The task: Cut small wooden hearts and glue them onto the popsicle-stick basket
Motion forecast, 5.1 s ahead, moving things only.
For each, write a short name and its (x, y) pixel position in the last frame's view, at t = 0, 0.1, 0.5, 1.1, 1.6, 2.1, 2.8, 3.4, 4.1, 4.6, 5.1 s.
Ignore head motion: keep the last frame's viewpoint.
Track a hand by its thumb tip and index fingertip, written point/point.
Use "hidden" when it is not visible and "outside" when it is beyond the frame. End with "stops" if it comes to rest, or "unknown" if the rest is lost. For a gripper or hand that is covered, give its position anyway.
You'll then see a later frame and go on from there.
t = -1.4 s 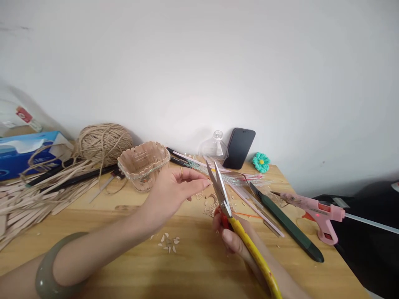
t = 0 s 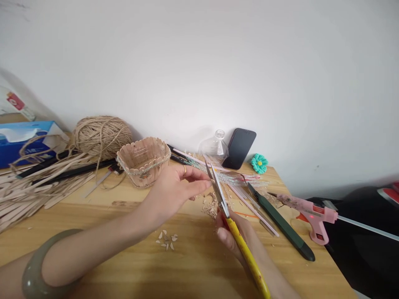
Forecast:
right hand: (214, 227)/(221, 232) (214, 228)/(222, 233) (212, 229)/(220, 234) (211, 227)/(216, 232) (213, 228)/(216, 232) (213, 228)/(223, 235) (211, 224)/(222, 234) (214, 230)/(221, 236) (212, 227)/(221, 236) (212, 227)/(224, 239) (207, 225)/(227, 239)

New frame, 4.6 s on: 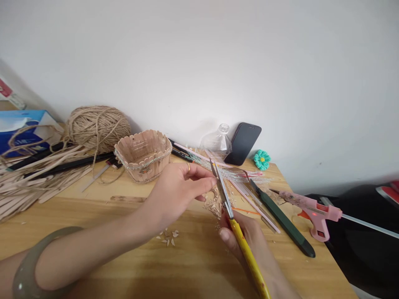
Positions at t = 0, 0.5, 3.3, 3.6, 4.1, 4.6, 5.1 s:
red and yellow scissors: (231, 218) (229, 214) hidden (256, 203) (260, 200) (258, 199) (282, 197)
tiny wooden chip: (216, 180) (214, 178) (156, 220) (163, 226) (171, 232) (170, 228) hidden
left hand: (217, 179)/(218, 182) (215, 178)/(215, 181) (152, 222)/(158, 224) (160, 222)/(164, 225) (161, 222)/(178, 232) (168, 218)/(174, 221) (231, 225)/(224, 212)

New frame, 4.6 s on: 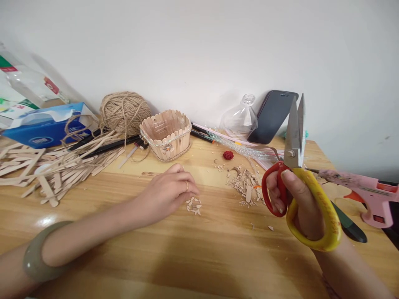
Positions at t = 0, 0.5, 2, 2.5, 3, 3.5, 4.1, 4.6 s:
red and yellow scissors: (295, 172) (332, 168) (279, 181) (263, 192) (262, 191) (261, 190) (265, 191) (265, 192)
short popsicle stick piece: (249, 194) hidden (231, 153) (243, 163) (243, 165) (243, 166) (242, 166) (238, 165)
left hand: (194, 191)/(200, 196) (260, 202)/(251, 190) (239, 150)/(236, 150) (250, 157)/(240, 161) (249, 160)/(240, 165) (251, 162)/(241, 167) (248, 163)/(242, 167) (243, 165)/(236, 164)
right hand: (282, 169)/(271, 190) (311, 163)/(291, 182) (270, 190)/(259, 194) (258, 210)/(244, 205) (259, 210)/(242, 201) (259, 209)/(244, 203) (268, 211)/(254, 211) (262, 212)/(259, 214)

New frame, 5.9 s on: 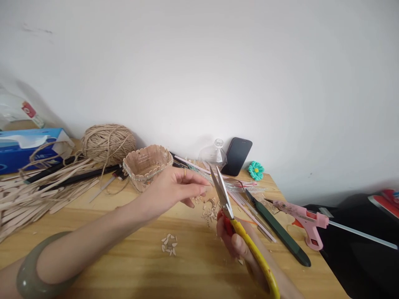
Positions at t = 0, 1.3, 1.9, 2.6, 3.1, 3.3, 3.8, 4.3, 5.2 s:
red and yellow scissors: (233, 220) (229, 226) (232, 225) (232, 226) (231, 225) (231, 225) (229, 226) (229, 224) (254, 217)
short popsicle stick piece: (207, 189) (212, 196) (211, 193) (212, 193) (208, 190) (207, 189) (204, 190) (203, 189) (221, 218)
left hand: (207, 189)/(210, 188) (216, 195)/(208, 197) (217, 199)/(213, 195) (216, 192)/(218, 199) (214, 190)/(214, 197) (212, 190)/(212, 198) (208, 191)/(204, 202) (209, 190)/(206, 200) (221, 219)/(219, 216)
right hand: (229, 236)/(225, 243) (227, 245)/(210, 233) (237, 243)/(219, 239) (228, 245)/(222, 242) (230, 245)/(224, 241) (229, 243)/(228, 244) (224, 245)/(232, 248) (222, 243)/(232, 249) (221, 220)/(232, 219)

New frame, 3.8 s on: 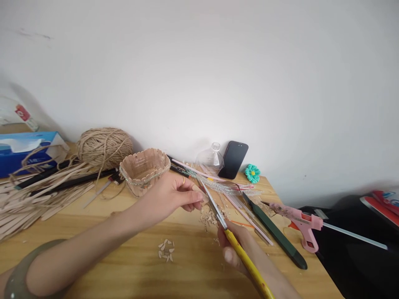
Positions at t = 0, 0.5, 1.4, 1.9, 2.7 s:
red and yellow scissors: (226, 229) (225, 228) (250, 220) (231, 228) (227, 232)
short popsicle stick piece: (201, 194) (200, 193) (219, 222) (206, 194) (206, 200)
left hand: (205, 195)/(201, 206) (206, 194)/(203, 204) (218, 223)/(216, 220) (211, 198)/(205, 197) (211, 205)/(211, 204)
right hand: (221, 249)/(229, 252) (218, 247)/(229, 253) (218, 224)/(229, 223) (217, 241)/(223, 241) (214, 237)/(230, 235)

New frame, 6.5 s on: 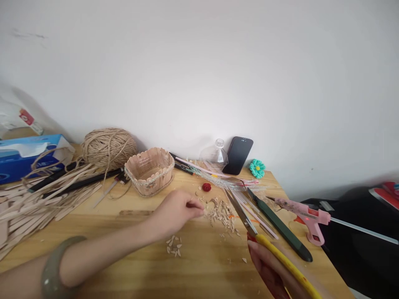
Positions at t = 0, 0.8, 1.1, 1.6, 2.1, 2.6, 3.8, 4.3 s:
red and yellow scissors: (257, 238) (267, 244) (261, 230) (226, 201) (225, 201) (229, 200) (234, 209) (235, 211)
small wooden fragment: hidden hidden (206, 192) (200, 209) (197, 210) (200, 213) (201, 213) (202, 216)
left hand: (204, 210)/(204, 213) (201, 187)/(200, 193) (207, 193)/(206, 198) (202, 207)/(200, 212) (196, 209)/(194, 210) (192, 208)/(197, 214) (199, 212)/(199, 213) (200, 212)/(199, 215)
right hand: (246, 235)/(255, 276) (256, 246)/(261, 274) (241, 244)/(251, 247) (202, 212)/(211, 211) (197, 211)/(207, 210) (201, 208)/(205, 212) (197, 216)/(211, 214) (202, 213)/(214, 212)

